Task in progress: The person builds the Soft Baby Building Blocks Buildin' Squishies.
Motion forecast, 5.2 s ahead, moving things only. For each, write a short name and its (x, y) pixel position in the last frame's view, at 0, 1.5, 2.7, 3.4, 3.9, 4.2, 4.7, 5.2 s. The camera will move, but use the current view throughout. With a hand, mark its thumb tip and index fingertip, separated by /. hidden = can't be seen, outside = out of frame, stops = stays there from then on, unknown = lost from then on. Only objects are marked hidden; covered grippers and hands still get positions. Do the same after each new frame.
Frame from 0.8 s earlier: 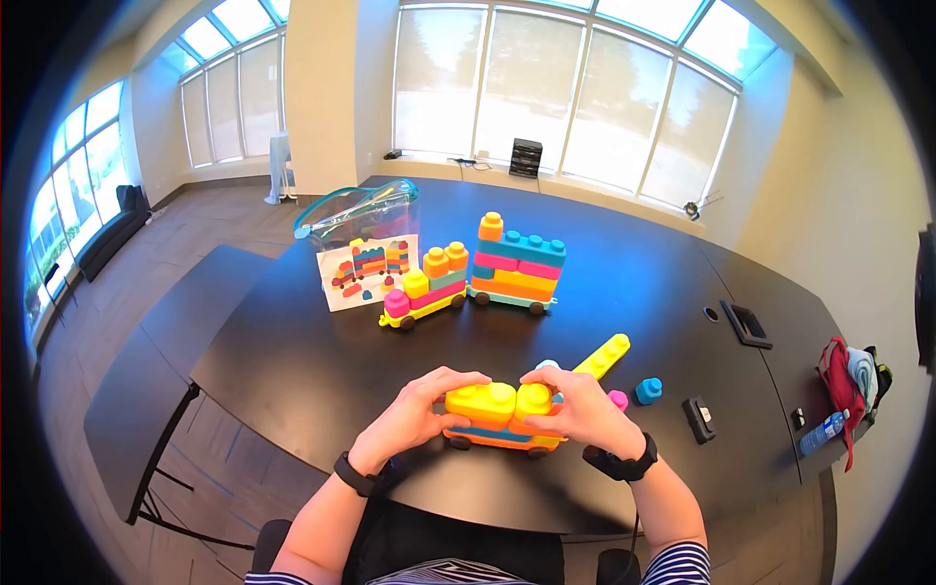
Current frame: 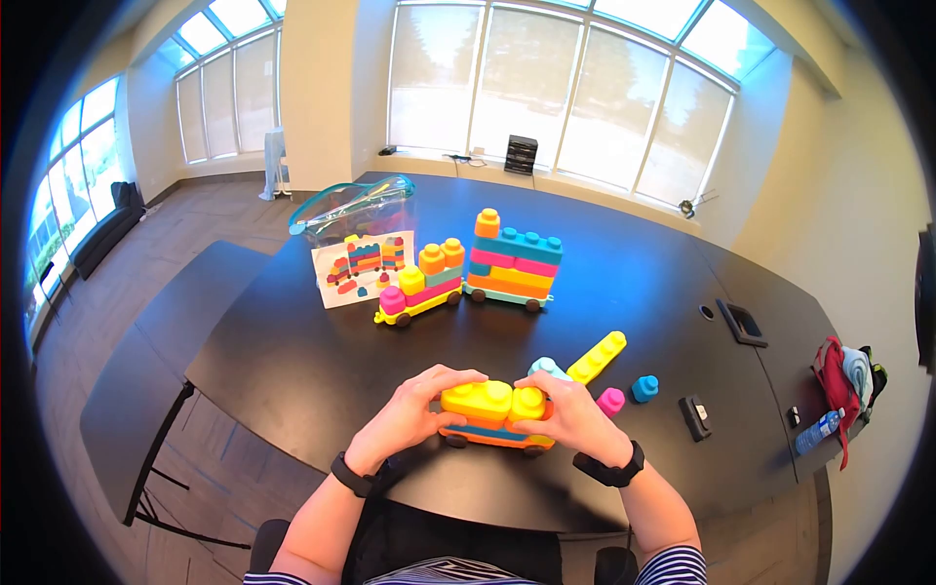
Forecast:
orange-based toy block train car: (494, 427) (495, 425) (477, 423) (476, 422) (486, 421) (482, 421) (480, 423) (474, 418)
small blue single-stud block: (645, 389) (558, 406) (527, 416) stops
long yellow four-stud block: (597, 358) (597, 358) (597, 358) (591, 365) (503, 357) (473, 382) (468, 389) (462, 397)
left hand: (463, 422)/(483, 377) (456, 420)/(478, 376) (432, 415)/(452, 371) (436, 416)/(456, 370) (448, 417)/(441, 345) (447, 417)/(441, 346) (445, 414)/(442, 353) (430, 411)/(427, 364)
right hand: (515, 426)/(518, 385) (548, 425)/(548, 387) (581, 376)/(578, 346) (617, 369)/(600, 345) (533, 380)/(523, 333) (512, 395)/(500, 352) (505, 397)/(496, 365) (558, 350)/(559, 321)

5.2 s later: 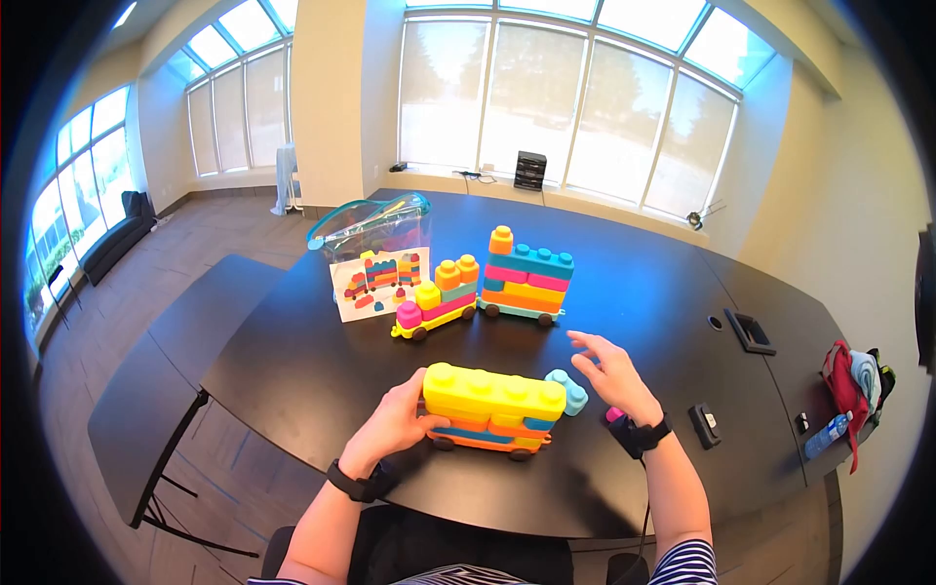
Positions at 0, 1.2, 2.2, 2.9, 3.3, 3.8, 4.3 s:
orange-based toy block train car: (490, 427) (481, 426) (489, 423) (492, 425) (492, 426) (522, 424) (613, 365)
long yellow four-stud block: (494, 393) (494, 393) (494, 393) (494, 393) (494, 393) (531, 405) (632, 334)
light blue two-stud block: (569, 390) (489, 377) (500, 377) (500, 377) (500, 377) (540, 379) (639, 322)
small pink single-stud block: (614, 414) (614, 414) (613, 416) (563, 373) (558, 383) (594, 385) (672, 338)
left hand: (448, 420)/(445, 376) (442, 420)/(438, 377) (446, 421)/(441, 377) (450, 421)/(447, 379) (450, 422)/(447, 378) (483, 422)/(478, 381) (545, 303)/(555, 258)
right hand: (571, 361)/(571, 333) (492, 392)/(487, 355) (611, 432)/(606, 403) (548, 398)/(551, 350) (547, 406)/(545, 364) (571, 416)/(583, 380) (652, 361)/(666, 337)

